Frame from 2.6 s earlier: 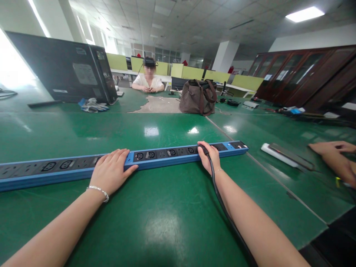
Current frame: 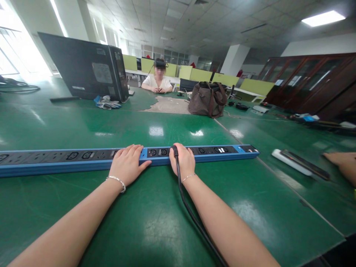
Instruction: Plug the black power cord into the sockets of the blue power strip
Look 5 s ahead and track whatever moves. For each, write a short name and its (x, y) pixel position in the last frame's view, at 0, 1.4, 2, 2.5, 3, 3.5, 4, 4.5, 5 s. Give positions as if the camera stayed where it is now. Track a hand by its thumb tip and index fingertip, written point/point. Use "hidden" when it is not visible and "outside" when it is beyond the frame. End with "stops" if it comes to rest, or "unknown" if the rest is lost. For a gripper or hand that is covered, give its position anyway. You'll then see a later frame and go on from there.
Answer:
black power cord with plug: (175, 151) (175, 151) (181, 147) (152, 162) (135, 150) (139, 155) stops
left hand: (150, 160)/(143, 147) (149, 160)/(140, 144) (148, 160)/(140, 144) (152, 165)/(156, 153) (137, 153)/(138, 143) (142, 157)/(147, 148) (143, 159)/(146, 147) (142, 158)/(146, 146) (134, 158)/(133, 149)
right hand: (172, 149)/(172, 146) (171, 152)/(173, 146) (175, 145)/(178, 139) (150, 167)/(152, 150) (163, 159)/(163, 145) (163, 159)/(162, 145) (164, 160)/(161, 147) (160, 160)/(157, 151) (139, 160)/(136, 149)

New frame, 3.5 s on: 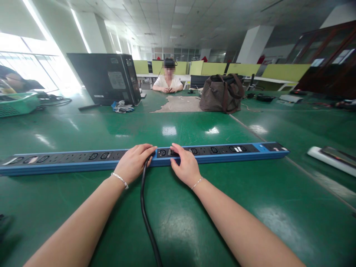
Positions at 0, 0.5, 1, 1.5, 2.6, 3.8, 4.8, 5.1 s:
black power cord with plug: (149, 155) (149, 157) (150, 157) (149, 156) (156, 145) (188, 148) stops
left hand: (152, 157)/(156, 148) (153, 159)/(156, 147) (152, 159)/(155, 147) (145, 158)/(144, 149) stops
right hand: (173, 159)/(171, 145) (173, 160)/(170, 147) (169, 160)/(167, 152) (149, 160)/(146, 149) (155, 149)/(152, 142) (186, 151)/(182, 143) (187, 152)/(181, 144) (187, 152)/(181, 145)

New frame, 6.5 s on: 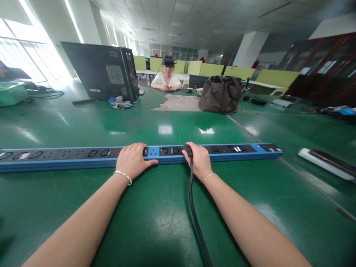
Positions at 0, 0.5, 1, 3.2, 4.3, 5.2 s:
black power cord with plug: (188, 150) (232, 138) (228, 145) hidden (255, 146) (256, 147)
right hand: (183, 150)/(185, 145) (230, 138)/(230, 133) (226, 145)/(223, 141) unknown

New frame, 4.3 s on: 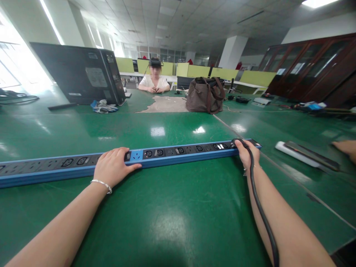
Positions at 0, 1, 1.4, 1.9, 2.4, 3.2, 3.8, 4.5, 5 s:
black power cord with plug: (236, 142) (237, 143) (238, 144) (250, 139) (244, 141) (243, 142) (244, 142) (243, 142) (235, 142)

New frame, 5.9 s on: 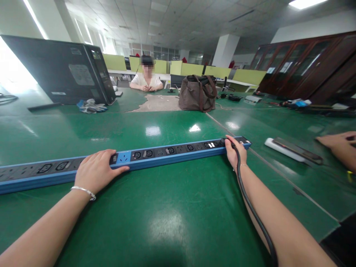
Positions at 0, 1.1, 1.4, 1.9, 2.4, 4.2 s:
black power cord with plug: (226, 142) (228, 137) (204, 143) (203, 145) (204, 145) (208, 142)
right hand: (227, 141)/(225, 138) (231, 135)/(227, 135) (206, 140)/(205, 135) (200, 144)/(198, 140) (200, 146)/(200, 141) (207, 141)/(203, 138)

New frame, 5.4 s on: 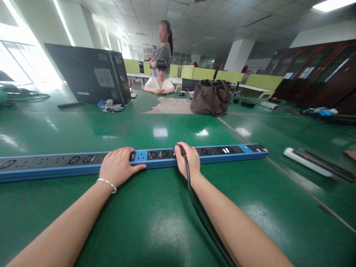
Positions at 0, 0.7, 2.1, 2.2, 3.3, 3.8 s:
black power cord with plug: (180, 149) (176, 152) (177, 153) (176, 152) (177, 152) (156, 158)
left hand: (145, 164)/(133, 150) (145, 164)/(133, 150) (144, 164)/(134, 150) (144, 164)/(134, 150) (144, 165)/(134, 150) (154, 172)/(148, 150)
right hand: (177, 147)/(176, 145) (172, 151)/(174, 148) (172, 153)/(174, 147) (172, 153)/(174, 147) (173, 151)/(175, 148) (155, 161)/(157, 151)

